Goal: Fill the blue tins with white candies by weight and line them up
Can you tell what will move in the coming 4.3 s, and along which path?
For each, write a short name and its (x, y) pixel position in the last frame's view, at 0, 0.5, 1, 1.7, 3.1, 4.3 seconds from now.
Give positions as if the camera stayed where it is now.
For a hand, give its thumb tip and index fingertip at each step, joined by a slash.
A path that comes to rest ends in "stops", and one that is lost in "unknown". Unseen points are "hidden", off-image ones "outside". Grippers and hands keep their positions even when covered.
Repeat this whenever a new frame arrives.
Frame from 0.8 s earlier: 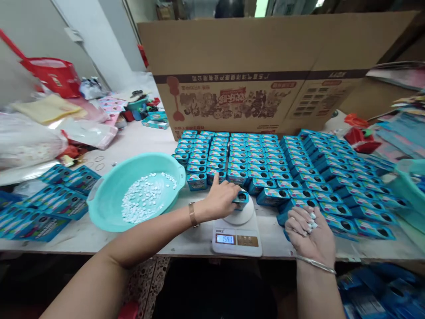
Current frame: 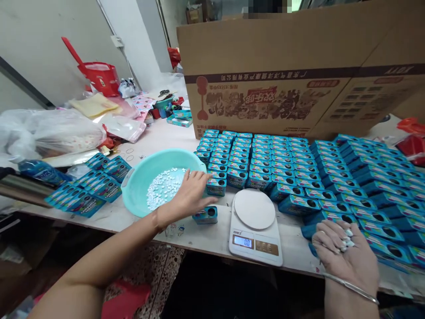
blue candy tin: (206, 214) (234, 203) (257, 201) (257, 201) (155, 175) (262, 202)
handful of white candies: (347, 239) (336, 237) (344, 241) (334, 225) (324, 220) (348, 242)
left hand: (215, 201)/(213, 180) (231, 207)/(233, 198) (244, 204)/(224, 163) (224, 216)/(216, 185) (153, 178)/(155, 169) (244, 207)/(224, 168)
right hand: (339, 222)/(349, 230) (335, 221)/(339, 227) (344, 224)/(348, 233) (335, 207)/(338, 217) (317, 206)/(326, 210) (347, 226)/(350, 234)

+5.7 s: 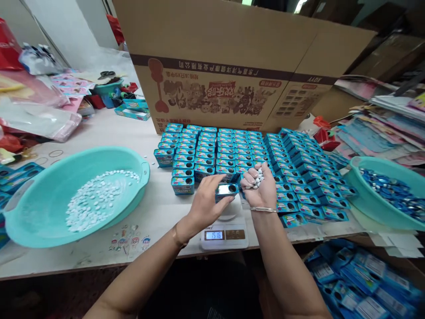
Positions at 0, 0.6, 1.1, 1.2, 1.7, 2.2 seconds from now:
handful of white candies: (258, 178) (255, 177) (263, 176) (264, 176) (262, 180) (270, 187)
left hand: (231, 196)/(228, 178) (246, 183)/(248, 180) (255, 177)/(256, 179) (257, 178)/(257, 181) (259, 182)/(261, 184) (231, 186)/(234, 188)
right hand: (265, 157)/(260, 169) (265, 158)/(259, 169) (279, 159)/(269, 167) (279, 161)/(271, 168) (272, 167)/(269, 172) (279, 177)/(279, 179)

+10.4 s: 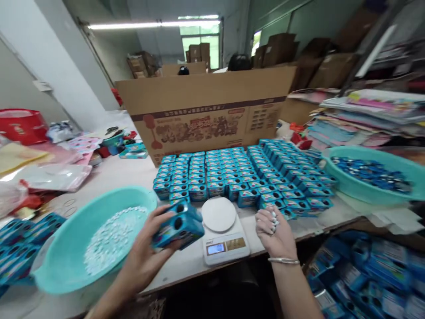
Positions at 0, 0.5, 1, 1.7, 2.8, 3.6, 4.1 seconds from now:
blue candy tin: (184, 214) (221, 199) (223, 201) (225, 199) (230, 199) (223, 201) (225, 201)
blue candy tin: (178, 232) (218, 206) (171, 238) (166, 238) stops
handful of white candies: (274, 220) (290, 226) (272, 212) (248, 184) (236, 179) (277, 199) (286, 203)
left hand: (174, 238)/(172, 217) (219, 214)/(219, 201) (172, 241)/(174, 231) (229, 200)/(222, 182) (233, 200)/(232, 192) (216, 196)/(217, 191) (220, 195)/(221, 196)
right hand: (270, 207)/(275, 213) (287, 214)/(291, 219) (268, 202)/(274, 207) (250, 165)/(248, 178) (237, 165)/(236, 176) (276, 191)/(280, 199) (285, 194)/(288, 203)

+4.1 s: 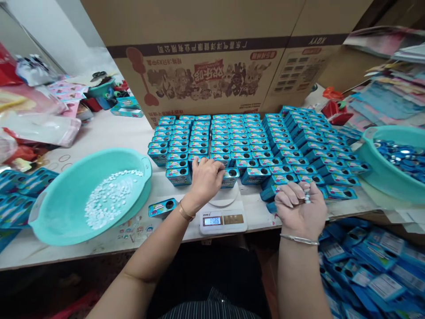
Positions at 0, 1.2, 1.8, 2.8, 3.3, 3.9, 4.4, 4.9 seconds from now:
blue candy tin: (228, 177) (219, 182) (219, 182) (216, 178) (91, 183) (173, 173) (222, 184) (219, 185)
handful of white candies: (306, 192) (302, 195) (301, 196) (304, 199) (293, 194) (280, 189) (307, 202) (305, 199)
left hand: (224, 171)/(224, 172) (194, 174)/(198, 173) (204, 177)/(207, 177) (219, 181)/(216, 170) (94, 188)/(96, 176) (182, 180)/(179, 165) (223, 195)/(218, 148) (217, 189)/(198, 139)
right hand: (308, 181)/(308, 192) (302, 186)/(306, 193) (302, 188)/(304, 195) (299, 191)/(303, 195) unknown

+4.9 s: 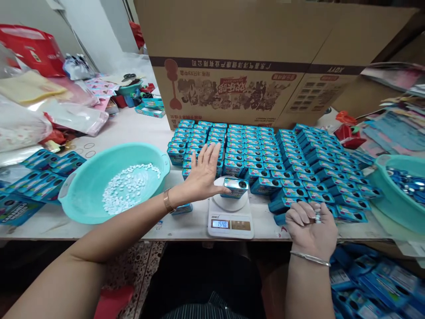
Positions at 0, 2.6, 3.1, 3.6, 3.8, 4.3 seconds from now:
blue candy tin: (234, 188) (173, 149) (163, 142) (169, 149) (171, 154) (175, 161)
handful of white candies: (317, 213) hidden hidden (308, 210) (312, 214) (307, 212)
left hand: (232, 191)/(221, 144) (169, 153)/(172, 146) (161, 145)/(166, 138) (162, 151)/(166, 146) (165, 156)/(169, 152) (181, 177)/(180, 158)

